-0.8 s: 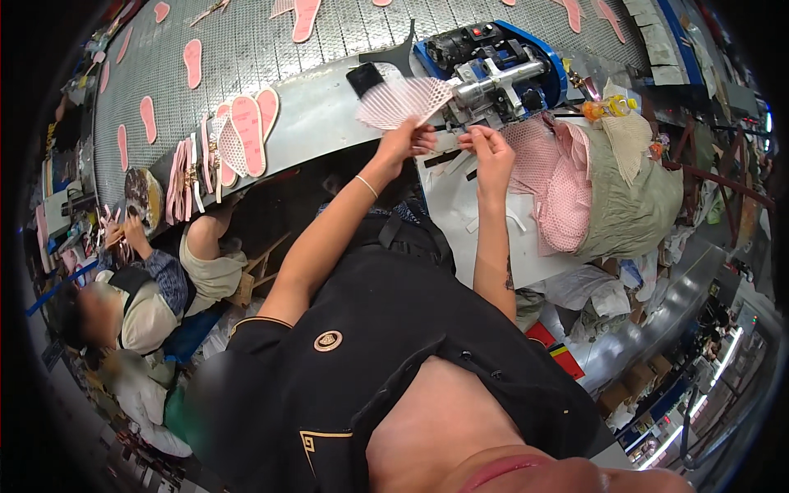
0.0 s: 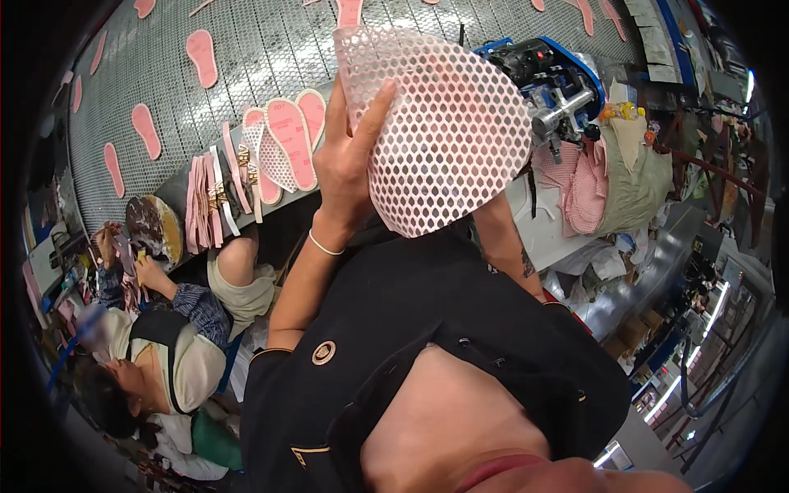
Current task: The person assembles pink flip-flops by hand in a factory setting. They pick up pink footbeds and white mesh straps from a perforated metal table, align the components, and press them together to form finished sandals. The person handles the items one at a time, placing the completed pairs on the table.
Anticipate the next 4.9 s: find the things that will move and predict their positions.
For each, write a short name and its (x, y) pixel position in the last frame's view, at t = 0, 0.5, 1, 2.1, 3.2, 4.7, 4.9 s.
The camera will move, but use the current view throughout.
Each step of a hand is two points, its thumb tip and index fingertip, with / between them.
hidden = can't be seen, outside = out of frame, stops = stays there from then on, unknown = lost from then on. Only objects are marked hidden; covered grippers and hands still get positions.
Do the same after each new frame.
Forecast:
pink mesh sandal upper: (438, 129) (383, 47) (310, 2) (262, 19) (270, 22) (352, 1) (352, 1)
pink footbed: (202, 58) (202, 58) (202, 58) (211, 66) (231, 62) (360, 32) (360, 32)
left hand: (398, 127)/(394, 82) (342, 71)/(335, 33) (286, 23)/outside (234, 74)/(195, 84) (253, 90)/(211, 94) (374, 149)/(362, 109) (374, 165)/(358, 127)
right hand: (478, 129)/(465, 104) (369, 43)/(351, 41) outside (439, 133)/(434, 130) (270, 66)/(269, 39) (524, 201)/(530, 202) (549, 181)/(544, 181)

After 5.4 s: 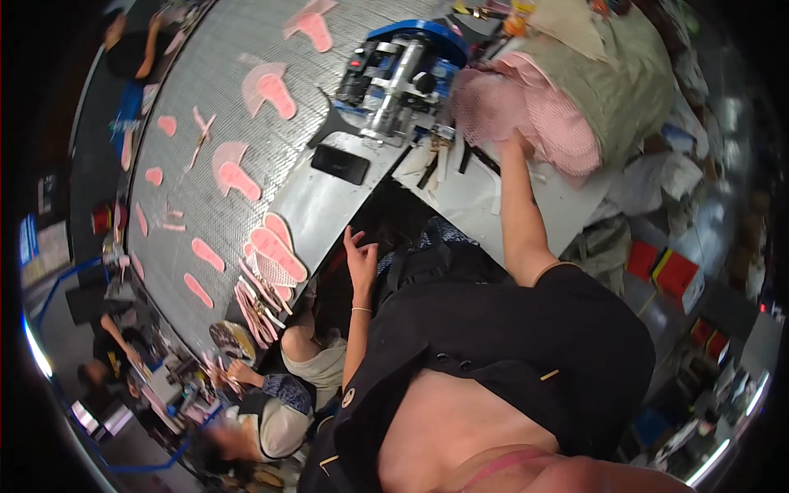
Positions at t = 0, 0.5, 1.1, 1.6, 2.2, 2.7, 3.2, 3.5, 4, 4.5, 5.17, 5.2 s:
pink mesh sandal upper: hidden (519, 126) (435, 196) (434, 170) (414, 185) (371, 167) (351, 161) (308, 189) (232, 189) (182, 192) (195, 207) (195, 207)
pink footbed: (207, 254) (207, 254) (207, 254) (207, 254) (207, 254) (207, 254) (207, 254) (207, 254) (207, 254) (217, 242) (213, 195) (209, 196)
left hand: (372, 245)/(348, 226) (377, 217)/(373, 191) (419, 204)/(434, 185) (392, 166)/(420, 160) (399, 155)/(408, 162) (364, 171)/(366, 169) (371, 171)/(390, 179) (333, 190)/(341, 190) (228, 233)/(216, 243) (232, 246)/(219, 260) (222, 206)/(204, 229) (209, 208)/(190, 234)
right hand: (513, 130)/(518, 140) (495, 137)/(501, 138) (481, 164)/(464, 155) (482, 173)/(483, 153) (449, 184)/(444, 179) (405, 143)/(412, 148) (397, 145)/(404, 146) (353, 198)/(323, 184) (248, 188)/(247, 178) (198, 192)/(198, 184) (319, 196)/(316, 187) (326, 193)/(322, 184)

